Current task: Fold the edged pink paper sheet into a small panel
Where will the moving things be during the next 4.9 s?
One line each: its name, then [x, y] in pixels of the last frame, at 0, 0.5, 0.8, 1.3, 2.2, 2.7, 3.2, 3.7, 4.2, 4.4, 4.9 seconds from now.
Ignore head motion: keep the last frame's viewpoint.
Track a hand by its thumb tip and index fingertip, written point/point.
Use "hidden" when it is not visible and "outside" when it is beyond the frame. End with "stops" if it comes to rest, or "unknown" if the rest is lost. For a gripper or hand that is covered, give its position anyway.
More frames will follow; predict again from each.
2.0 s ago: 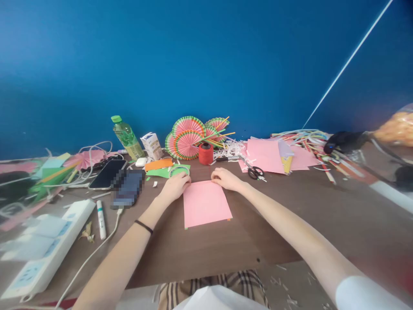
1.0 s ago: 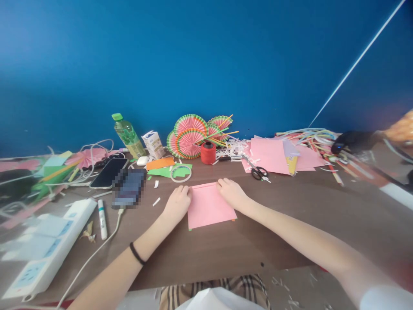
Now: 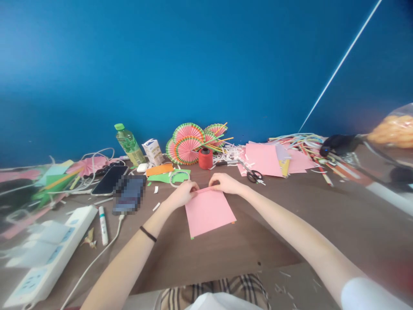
pink paper sheet with green and orange edges: [209, 212] [201, 185] [202, 185] [202, 185] [202, 184] [204, 185] [209, 205] [209, 207] [210, 209] [210, 209] [207, 203]
left hand: [195, 192]/[198, 193] [198, 199]/[197, 200] [193, 198]/[195, 199] [193, 199]/[193, 200] [192, 201]/[196, 199] [185, 177]/[191, 178] [190, 190]/[192, 192] [187, 194]/[192, 195] [191, 202]/[192, 199] [193, 194]/[193, 197] [194, 188]/[193, 190]
right hand: [211, 188]/[210, 188] [215, 194]/[216, 197] [215, 194]/[214, 195] [215, 193]/[215, 193] [219, 193]/[219, 195] [220, 170]/[218, 174] [218, 186]/[217, 188] [220, 187]/[219, 189] [222, 195]/[222, 196] [218, 190]/[221, 193] [218, 187]/[218, 185]

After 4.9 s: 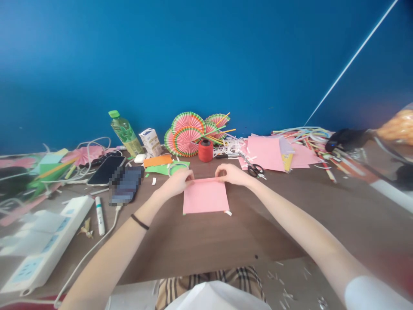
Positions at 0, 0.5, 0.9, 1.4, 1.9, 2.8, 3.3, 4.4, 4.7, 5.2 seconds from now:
pink paper sheet with green and orange edges: [205, 195] [201, 180] [201, 178] [201, 178] [201, 179] [206, 193] [206, 195] [205, 195] [203, 171] [202, 182]
left hand: [192, 181]/[191, 183] [191, 190]/[190, 193] [188, 189]/[190, 190] [188, 191]/[189, 191] [188, 192]/[188, 192] [186, 182]/[187, 185] [186, 184]/[187, 186] [190, 184]/[189, 187] [187, 173]/[186, 176] [189, 190]/[189, 194]
right hand: [217, 180]/[217, 179] [216, 187]/[218, 188] [217, 185]/[217, 186] [217, 186]/[218, 186] [216, 187]/[218, 187] [216, 179]/[217, 180] [221, 181]/[219, 183] [217, 181]/[218, 179] [219, 167]/[217, 170] [218, 187]/[219, 189]

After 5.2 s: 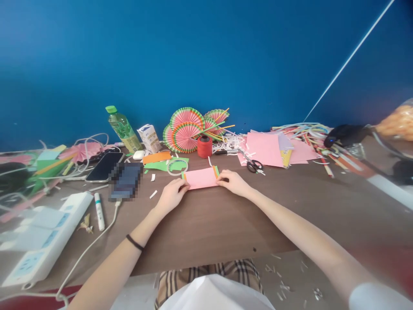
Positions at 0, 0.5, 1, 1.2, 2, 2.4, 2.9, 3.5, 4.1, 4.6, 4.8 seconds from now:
pink paper sheet with green and orange edges: [201, 178] [200, 178] [202, 176] [203, 177] [203, 187] [204, 188] [204, 190] [201, 179] [200, 177] stops
left hand: [188, 186]/[188, 189] [188, 188]/[188, 189] [188, 185]/[187, 188] [185, 175]/[187, 178] [186, 179]/[185, 181] [184, 181]/[186, 185] [186, 188]/[187, 189] [187, 172]/[187, 175] [186, 183]/[189, 184] stops
right hand: [217, 183]/[218, 184] [217, 181]/[217, 182] [217, 182]/[219, 183] [220, 171]/[219, 174] [217, 175]/[217, 178] [221, 177]/[219, 179] [219, 180]/[218, 183] [217, 170]/[215, 171] [216, 180]/[216, 181] stops

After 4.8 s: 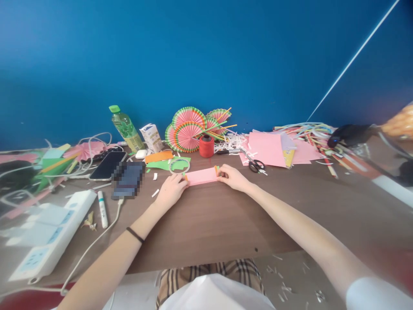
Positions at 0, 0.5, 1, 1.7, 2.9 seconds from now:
pink paper sheet with green and orange edges: [201, 176] [204, 181] [207, 186] [205, 187] [206, 181]
left hand: [188, 184]/[188, 185] [185, 174]/[186, 178] [187, 182]/[187, 184] [189, 183]/[186, 185] [188, 179]/[190, 181]
right hand: [218, 178]/[218, 178] [220, 170]/[221, 174] [219, 177]/[221, 179] stops

